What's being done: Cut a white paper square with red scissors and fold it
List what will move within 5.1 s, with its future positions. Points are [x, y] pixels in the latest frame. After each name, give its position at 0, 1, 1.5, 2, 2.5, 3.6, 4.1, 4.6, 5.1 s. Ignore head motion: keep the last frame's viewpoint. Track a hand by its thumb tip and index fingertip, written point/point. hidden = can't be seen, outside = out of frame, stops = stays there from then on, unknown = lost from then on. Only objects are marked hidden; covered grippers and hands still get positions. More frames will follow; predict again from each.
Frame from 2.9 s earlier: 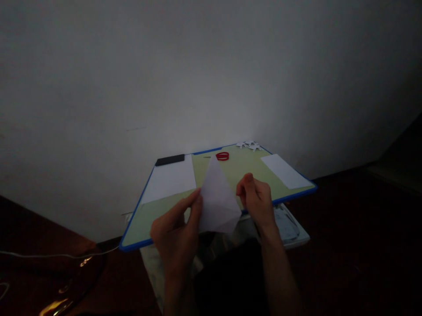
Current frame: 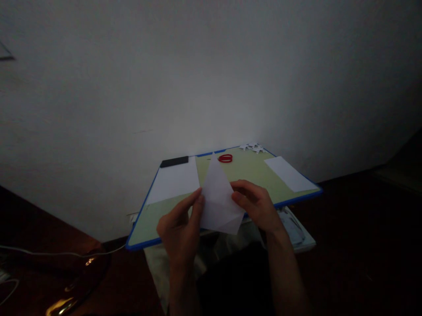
folded white paper: [220, 203] [243, 214] [230, 201] [219, 219] [218, 221] [223, 214] [229, 219] [228, 219] [237, 203]
left hand: [202, 197]/[199, 191] [228, 209]/[236, 203] [213, 200]/[214, 193] [214, 203]/[213, 208] [213, 206]/[213, 213] [207, 202]/[206, 204] [222, 219]/[228, 222] [211, 222]/[218, 225] [189, 209]/[193, 207]
right hand: [229, 194]/[226, 191] [251, 177]/[250, 186] [236, 187]/[238, 177] [221, 203]/[216, 199] [222, 207]/[223, 214] [229, 201]/[222, 203] [228, 212]/[224, 213] [233, 209]/[231, 211] [246, 193]/[243, 196]

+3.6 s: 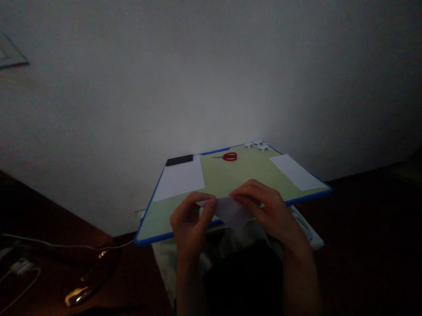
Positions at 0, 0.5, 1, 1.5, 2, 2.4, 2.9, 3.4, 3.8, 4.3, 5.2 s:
folded white paper: [229, 211] [236, 217] [235, 216] [243, 200] [229, 209] [221, 220] [214, 212] [218, 193] [221, 188] [228, 191] [230, 203]
left hand: [213, 199]/[213, 201] [228, 216]/[235, 219] [217, 219]/[224, 222] [196, 206]/[200, 204] [216, 195]/[217, 200] [203, 200]/[203, 207] [179, 191]/[187, 199] [213, 200]/[207, 186] [218, 200]/[215, 185] [219, 202]/[216, 189] [217, 204]/[217, 195]
right hand: [236, 198]/[229, 201] [235, 210]/[230, 210] [240, 206]/[238, 209] [252, 191]/[250, 193] [235, 197]/[234, 200] [229, 208]/[236, 216] [237, 197]/[241, 205] [238, 180]/[238, 187] [224, 207]/[223, 172] [235, 184]/[230, 178] [238, 187]/[244, 182]

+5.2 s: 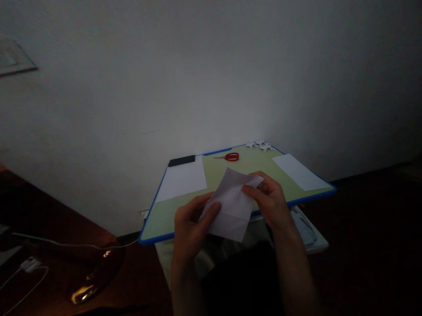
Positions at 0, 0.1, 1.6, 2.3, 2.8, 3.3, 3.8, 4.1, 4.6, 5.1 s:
folded white paper: [233, 204] [234, 202] [238, 221] [219, 206] [218, 206] [218, 206] [218, 206] [218, 205] [218, 206] [216, 219]
left hand: [220, 204]/[219, 195] [222, 206]/[221, 197] [239, 214]/[230, 193] [213, 195]/[198, 181] [212, 195]/[194, 182] [212, 196]/[194, 182] [212, 195]/[194, 182] [213, 196]/[194, 183] [212, 196]/[194, 183] [186, 198]/[193, 193]
right hand: [241, 188]/[246, 183] [237, 193]/[245, 181] [237, 186]/[232, 181] [225, 200]/[223, 189] [223, 200]/[220, 194] [226, 197]/[222, 195] [224, 199]/[221, 194] [225, 198]/[222, 191] [225, 198]/[221, 196] [225, 210]/[222, 207]

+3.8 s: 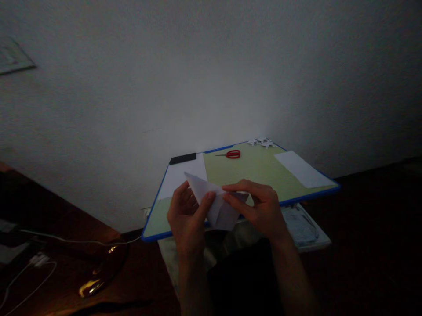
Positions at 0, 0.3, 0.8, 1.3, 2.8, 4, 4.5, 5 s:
folded white paper: [218, 204] [219, 203] [219, 204] [216, 217] [216, 216] [210, 220] [213, 215] [212, 217]
left hand: [213, 193]/[194, 180] [213, 194]/[195, 180] [212, 194]/[194, 180] [186, 196]/[194, 191] [182, 191]/[185, 191] [168, 198]/[178, 196] [194, 193]/[193, 190] [198, 194]/[194, 195]
right hand: [225, 196]/[221, 192] [225, 196]/[223, 189] [225, 195]/[222, 194] [225, 208]/[222, 205] [227, 205]/[218, 204] [217, 212]/[211, 208] [223, 206]/[217, 202] [224, 208]/[217, 203]

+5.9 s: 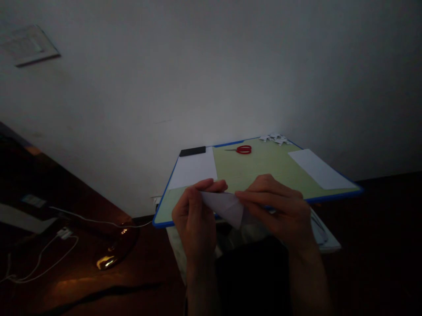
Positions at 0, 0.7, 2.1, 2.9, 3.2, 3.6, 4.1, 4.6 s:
left hand: [193, 186]/[209, 183] [194, 190]/[199, 183] [206, 194]/[205, 191] [191, 195]/[197, 196] [210, 203]/[213, 190] [208, 204]/[219, 200] [200, 197]/[210, 197] [202, 192]/[213, 194]
right hand: [243, 201]/[234, 197] [245, 200]/[236, 194] [249, 200]/[241, 200] [245, 206]/[241, 206] [243, 205]/[237, 204] [245, 207]/[239, 206] stops

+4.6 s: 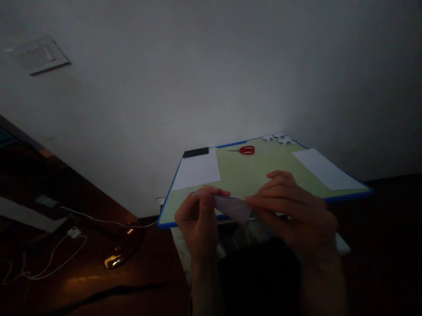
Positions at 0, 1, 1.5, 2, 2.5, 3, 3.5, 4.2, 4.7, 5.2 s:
folded white paper: [235, 209] [245, 208] [247, 210] [246, 206] [248, 208] [247, 204] [247, 203] [248, 203] [249, 202] [252, 193]
left hand: [207, 192]/[218, 194] [238, 198]/[237, 200] [230, 196]/[232, 200] [229, 193]/[231, 193] [217, 184]/[227, 189] [222, 179]/[230, 194] [225, 181]/[228, 197] [228, 182]/[226, 207] [234, 182]/[232, 203] [241, 187]/[237, 204]
right hand: [254, 205]/[247, 205] [252, 204]/[249, 199] [261, 204]/[250, 201] [262, 203]/[253, 195] [259, 199]/[254, 192] [257, 193]/[251, 190] [256, 191]/[250, 187] [256, 188]/[251, 185] [257, 183]/[251, 179] [262, 177]/[259, 172]

